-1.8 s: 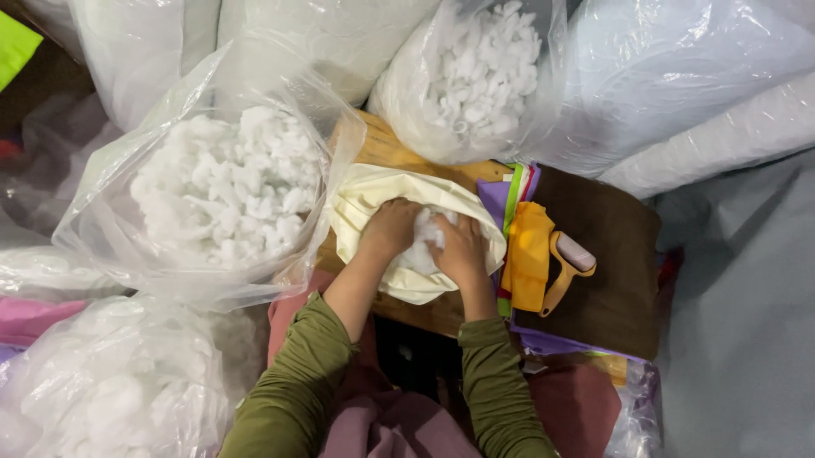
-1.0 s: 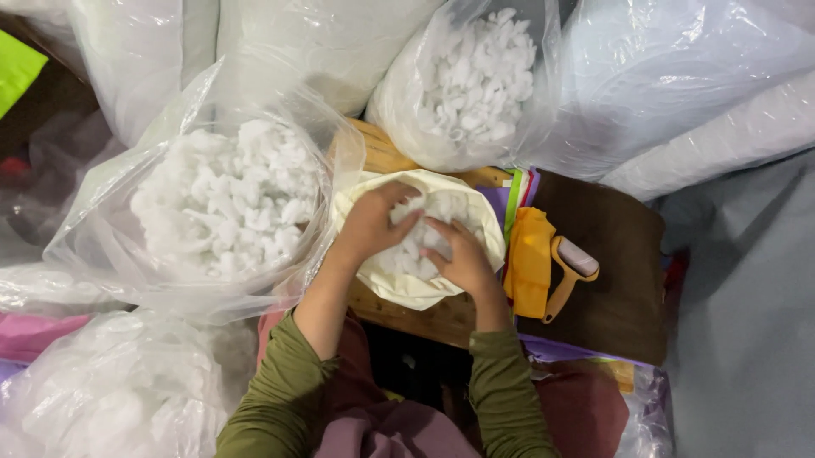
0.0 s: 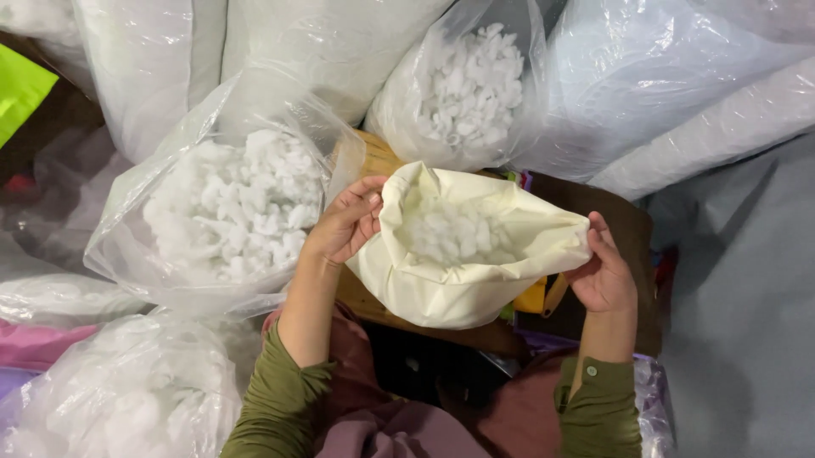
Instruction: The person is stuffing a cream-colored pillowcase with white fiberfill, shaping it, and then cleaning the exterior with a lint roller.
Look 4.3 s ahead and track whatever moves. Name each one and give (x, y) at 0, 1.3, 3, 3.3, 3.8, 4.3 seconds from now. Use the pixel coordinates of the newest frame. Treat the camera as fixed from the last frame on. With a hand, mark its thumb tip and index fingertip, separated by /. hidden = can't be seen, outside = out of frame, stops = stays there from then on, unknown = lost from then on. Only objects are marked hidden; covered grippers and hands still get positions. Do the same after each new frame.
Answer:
cream pillowcase: (456, 248) (500, 234) (481, 234) (495, 232) (484, 231) (485, 232)
wad of white fiberfill: (451, 235) (512, 222) hidden hidden hidden hidden
left hand: (375, 200)/(385, 183) (452, 202)/(449, 186) (652, 407)/(672, 412) (493, 237)/(518, 208) (494, 233)/(495, 228) (501, 224)/(498, 225)
right hand: (592, 230)/(590, 214) (599, 230)/(609, 213) (504, 233)/(503, 221) (499, 237)/(496, 232) (499, 232)/(499, 232) (509, 230)/(510, 230)

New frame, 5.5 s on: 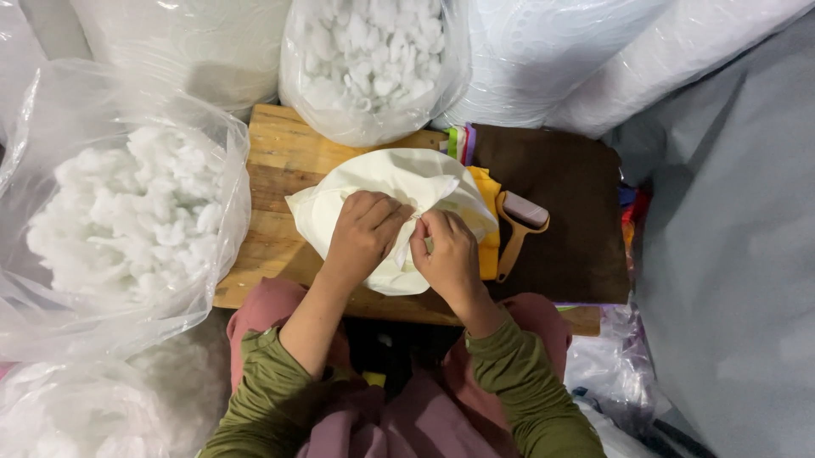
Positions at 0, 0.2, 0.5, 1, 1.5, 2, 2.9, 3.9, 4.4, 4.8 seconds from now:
cream pillowcase: (392, 216) (395, 215) (398, 224) (387, 211) (378, 215) (411, 233) (399, 230) (386, 242) (390, 237) (373, 244)
left hand: (406, 210)/(406, 214) (411, 213)/(412, 214) (332, 200)/(337, 190) (272, 156)/(275, 152) (370, 257)/(332, 189) (395, 210)/(376, 198) (345, 201)/(335, 204) (379, 228)/(371, 189) (357, 248)/(335, 201) (307, 231)/(296, 202)
right hand: (419, 221)/(424, 233) (427, 221)/(433, 240) (464, 209)/(468, 228) (528, 200)/(534, 216) (449, 220)/(456, 192) (488, 217)/(484, 198) (443, 205)/(447, 206) (366, 273)/(369, 234) (381, 250)/(399, 212) (338, 232)/(342, 197)

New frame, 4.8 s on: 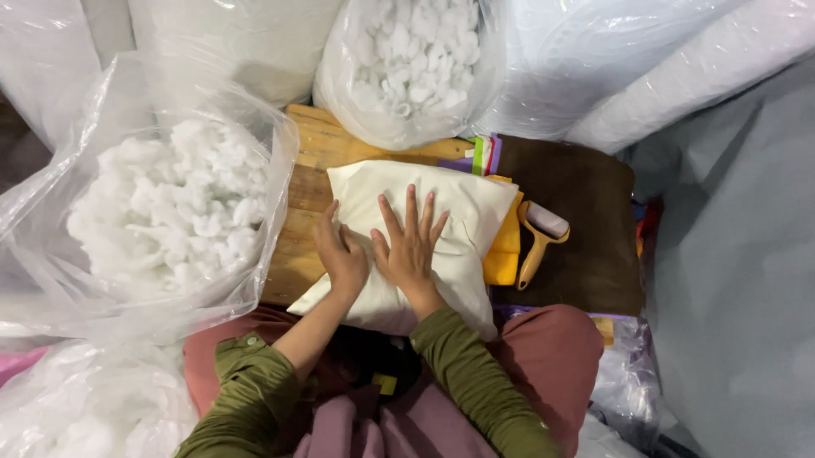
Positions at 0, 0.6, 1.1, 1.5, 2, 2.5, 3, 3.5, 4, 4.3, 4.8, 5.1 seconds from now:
cream pillowcase: (407, 244) (406, 242) (398, 243) (397, 241) (400, 237) (396, 235) (396, 241) (422, 252) (389, 281) (400, 262) (393, 252) (401, 248)
left hand: (343, 230)/(335, 201) (356, 231)/(357, 206) (371, 241)/(361, 206) (369, 241)/(347, 207) (347, 226)/(351, 189) (344, 229)/(324, 211) (373, 246)/(334, 226) (354, 296)/(369, 297) (350, 288)/(307, 245) (352, 270)/(354, 230) (338, 238)/(307, 211) (357, 183)/(321, 146)
right hand: (375, 232)/(381, 197) (395, 205)/(418, 177) (389, 231)/(405, 197) (378, 257)/(394, 223) (369, 264)/(386, 233) (515, 254)/(543, 240) (381, 311)/(386, 271) (452, 312)/(456, 286) (407, 374)/(407, 364) (382, 350)/(382, 337) (385, 298)/(397, 262) (380, 292)/(397, 249)

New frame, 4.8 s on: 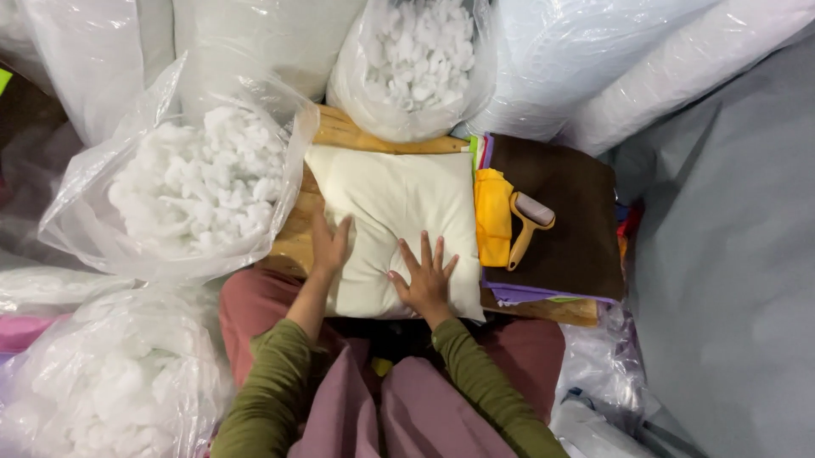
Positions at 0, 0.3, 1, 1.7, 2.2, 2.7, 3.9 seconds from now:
lint roller with orange handle: (530, 223) (530, 223) (530, 223) (470, 230) (371, 278) (476, 292) (442, 254)
left hand: (349, 218)/(322, 195) (367, 172)/(337, 139) (367, 251)/(337, 222) (328, 261)/(315, 257) (305, 254)/(307, 254) (348, 265)/(325, 239) (381, 291)/(336, 229)
right hand: (389, 272)/(401, 238) (385, 263)/(402, 226) (451, 253)/(457, 234) (481, 266)/(489, 252) (394, 290)/(392, 278) (497, 308)/(495, 292) (468, 273)/(464, 256)

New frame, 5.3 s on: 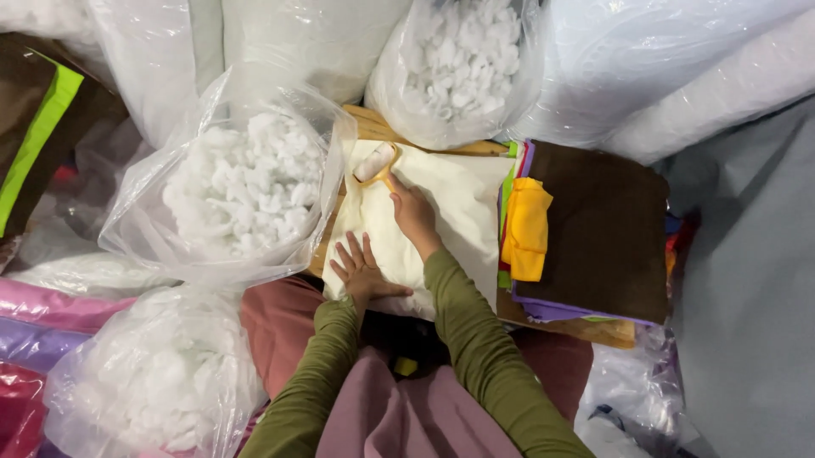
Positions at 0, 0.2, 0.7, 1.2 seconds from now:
lint roller with orange handle: (381, 169) (393, 179) (488, 305) (445, 176)
right hand: (394, 195)/(391, 176) (407, 209)/(404, 187) (498, 343)/(503, 321) (447, 204)/(453, 182)

